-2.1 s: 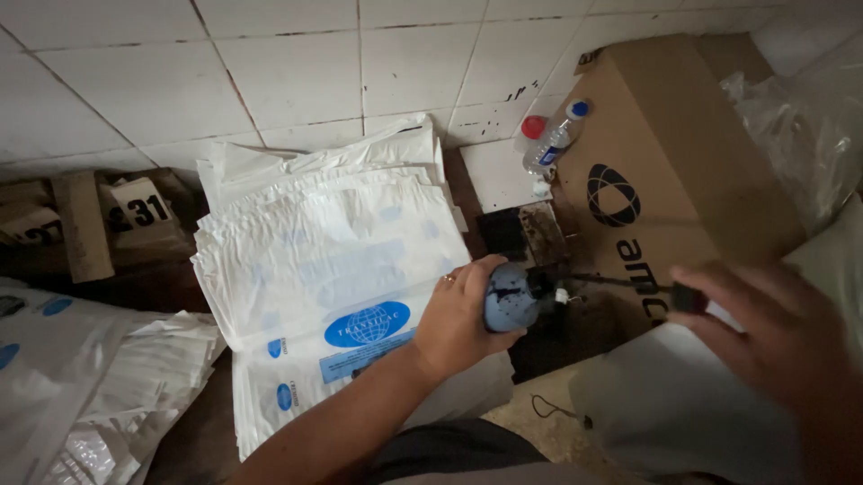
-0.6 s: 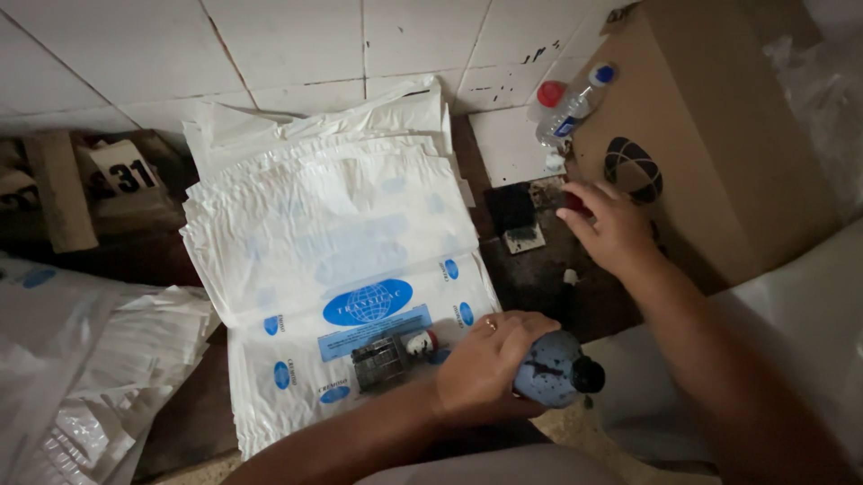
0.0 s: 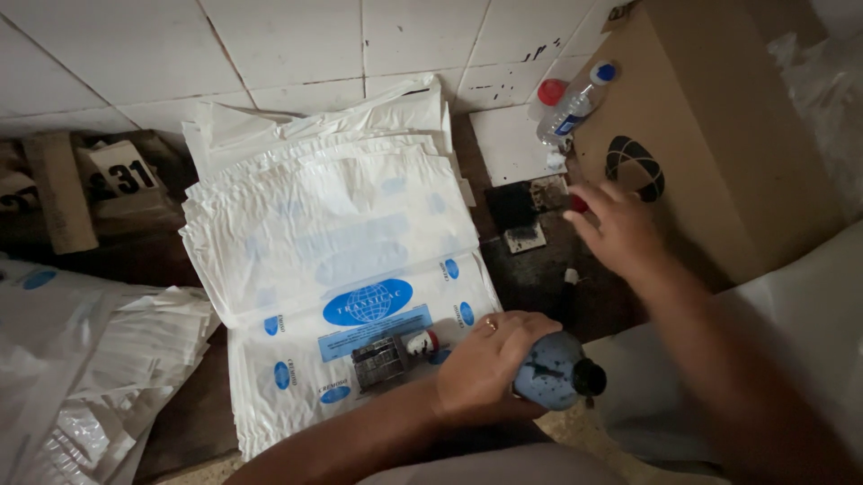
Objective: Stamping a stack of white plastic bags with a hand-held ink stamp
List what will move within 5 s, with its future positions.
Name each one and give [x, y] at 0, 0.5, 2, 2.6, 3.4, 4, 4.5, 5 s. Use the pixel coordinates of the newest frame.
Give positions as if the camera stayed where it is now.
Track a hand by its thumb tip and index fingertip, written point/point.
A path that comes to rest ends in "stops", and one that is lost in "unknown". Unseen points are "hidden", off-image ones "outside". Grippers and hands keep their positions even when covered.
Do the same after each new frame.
blue ink bottle with yellow label: [543, 372] [544, 370] [513, 320] [513, 319] [493, 305] [488, 302] [492, 305] [484, 274]
dark red bottle cap with applicator stick: [574, 203] [575, 203] [804, 347] [571, 317] [561, 309] [553, 307] [559, 312] [546, 275]
left hand: [555, 403]/[559, 324] [557, 402]/[556, 321] [528, 361]/[515, 280] [528, 361]/[520, 283] [504, 344]/[507, 269] [498, 346]/[507, 271] [503, 351]/[512, 275] [492, 307]/[501, 239]
right hand: [569, 214]/[571, 189] [569, 215]/[570, 187] [788, 376]/[789, 305] [588, 348]/[558, 310] [577, 330]/[553, 300] [553, 321]/[554, 309] [552, 326]/[556, 311] [538, 272]/[544, 278]

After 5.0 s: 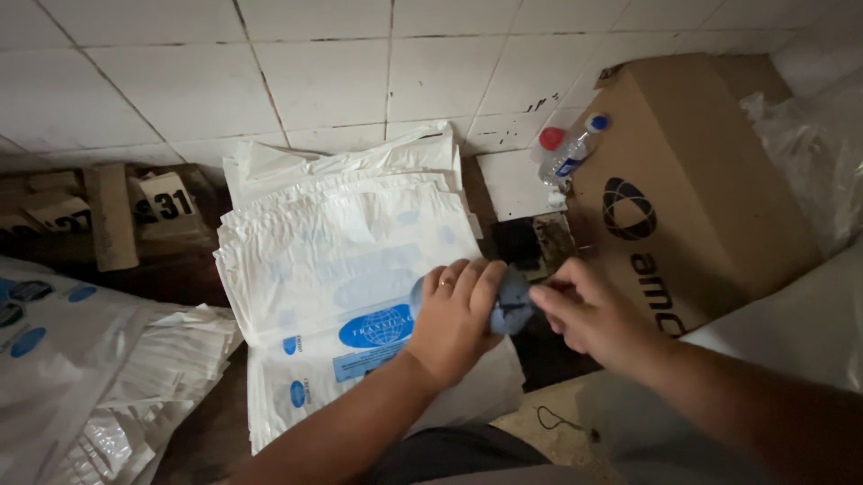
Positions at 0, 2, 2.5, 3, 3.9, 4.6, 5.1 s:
blue ink bottle with yellow label: [488, 300] [529, 157] stops
dark red bottle cap with applicator stick: [546, 298] [558, 123] stops
metal date stamp with red knob: hidden [400, 363] [574, 209] [538, 224] [530, 234] [431, 338] [411, 347]
right hand: [538, 292]/[544, 299] [442, 381]/[437, 363] [594, 198]/[614, 191] [551, 231]/[560, 207] [544, 240]/[551, 216] [451, 350]/[457, 312] [432, 358]/[433, 323]

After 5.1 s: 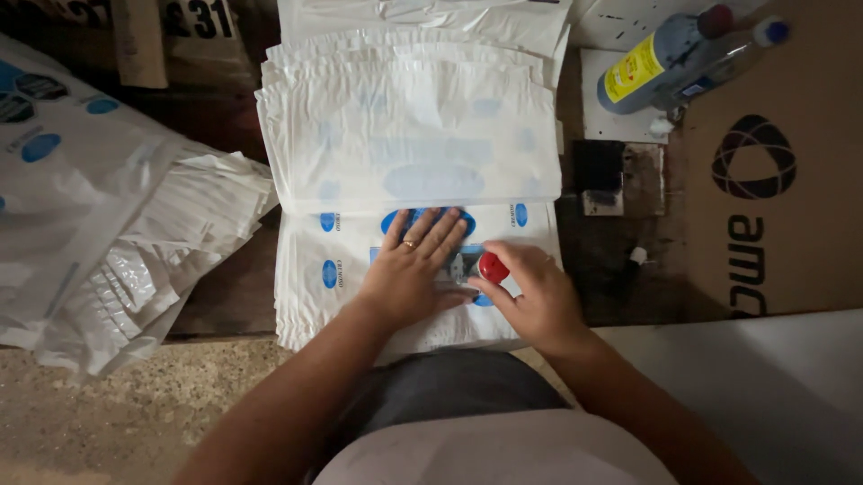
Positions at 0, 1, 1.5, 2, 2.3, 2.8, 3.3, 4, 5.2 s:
metal date stamp with red knob: [476, 268] [612, 265] [623, 282] [626, 296] [551, 314] [481, 283] [542, 264] [597, 279] [565, 279]
left hand: [469, 301]/[467, 223] [494, 429]/[495, 432] [425, 327]/[436, 321] [442, 314]/[452, 309] [441, 281]/[446, 272] [437, 275]/[437, 269] [445, 339]/[458, 332] [432, 309]/[437, 299] [410, 318]/[422, 310]
right hand: [471, 278]/[484, 241] [624, 274]/[660, 243] [631, 297]/[672, 267] [640, 314]/[676, 280] [562, 330]/[584, 288] [479, 300]/[494, 263] [563, 257]/[572, 229] [625, 282]/[634, 250] [576, 284]/[599, 252]

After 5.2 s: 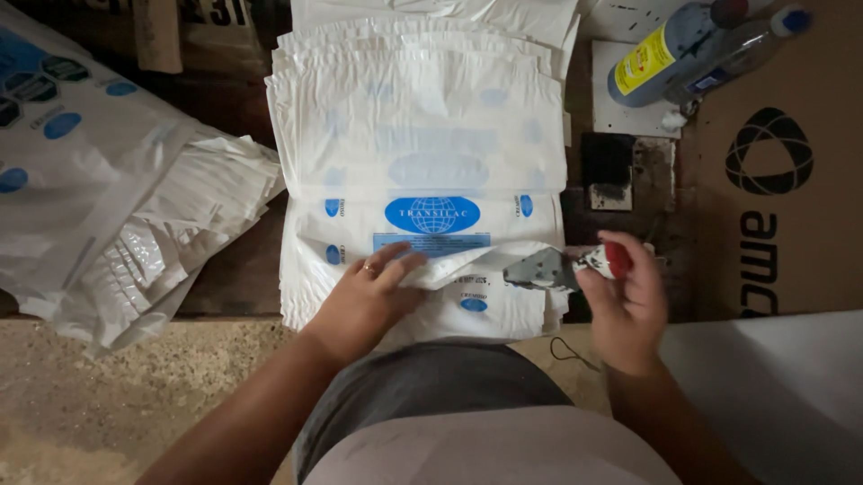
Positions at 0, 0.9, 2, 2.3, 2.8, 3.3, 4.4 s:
metal date stamp with red knob: [566, 267] [475, 289] [584, 316] [564, 340] [491, 279] [579, 309] [535, 265]
stack of white plastic bags with blue logo: [425, 193] [428, 199] [407, 196] [404, 192] [398, 185] [407, 186] [409, 187]
left hand: [411, 304]/[424, 296] [407, 297]/[415, 286] [412, 312]/[421, 312] [406, 286]/[418, 280] [391, 341]/[421, 327] [398, 306]/[405, 306] [387, 324]/[416, 308]
right hand: [577, 272]/[601, 241] [471, 302]/[486, 268] [626, 309]/[617, 282] [581, 347]/[608, 309] [475, 286]/[495, 254] [590, 319]/[621, 286] [543, 271]/[566, 242]

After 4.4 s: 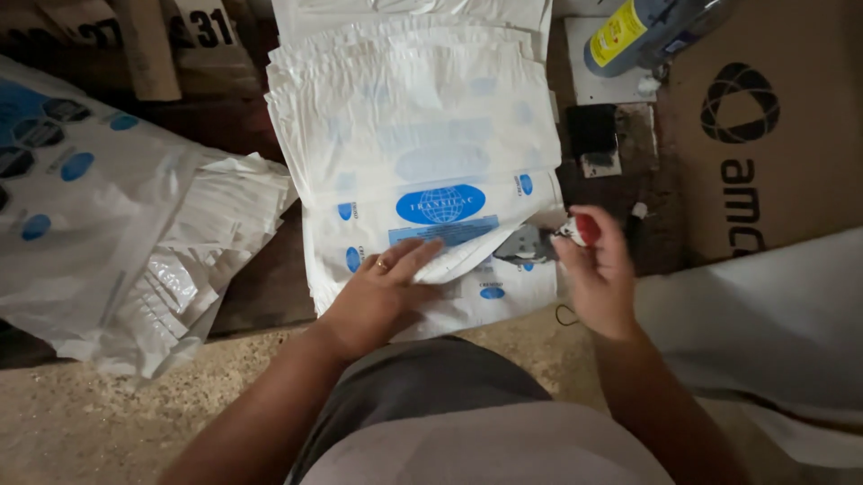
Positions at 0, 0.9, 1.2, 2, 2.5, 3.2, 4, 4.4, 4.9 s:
metal date stamp with red knob: [546, 240] [520, 262] [497, 234] [584, 260] [556, 272] [488, 183] [658, 129] [623, 130] [633, 118]
left hand: [416, 314]/[442, 295] [418, 260]/[424, 254] [420, 257]/[422, 250] [426, 292]/[426, 278] [425, 245]/[424, 244] [436, 195]/[447, 176] [422, 197]/[424, 200] [428, 210]/[428, 212] [414, 184]/[409, 194]
right hand: [555, 243]/[572, 215] [515, 278]/[534, 245] [482, 245]/[501, 216] [608, 256]/[619, 237] [566, 288]/[583, 248] [480, 195]/[496, 161] [669, 131]/[703, 99] [628, 137]/[655, 105] [638, 119]/[664, 90]

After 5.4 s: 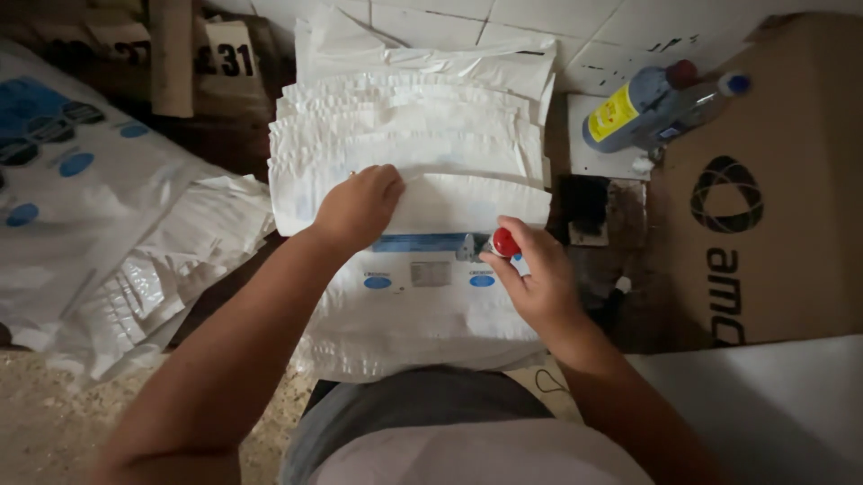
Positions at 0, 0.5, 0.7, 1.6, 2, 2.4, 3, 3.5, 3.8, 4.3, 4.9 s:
metal date stamp with red knob: [487, 247] [508, 227] [499, 216] [548, 221] [490, 272] [520, 242] [588, 280] [477, 272] [550, 248] [474, 294] [585, 289]
left hand: [399, 186]/[392, 191] [398, 189]/[394, 193] [420, 211]/[427, 197] [389, 282]/[392, 271] [372, 187]/[372, 178] [374, 327]/[399, 285] [407, 305]/[413, 302] [416, 280]/[431, 264] [392, 305]/[396, 297] [374, 217]/[368, 194] [367, 305]/[369, 307]
right hand: [481, 256]/[501, 220] [521, 222]/[536, 195] [529, 195]/[523, 186] [587, 207]/[579, 191] [487, 286]/[503, 250] [525, 246]/[549, 211] [607, 285]/[636, 253] [471, 283]/[488, 253] [564, 251]/[587, 219] [470, 301]/[486, 269] [611, 296]/[630, 267]

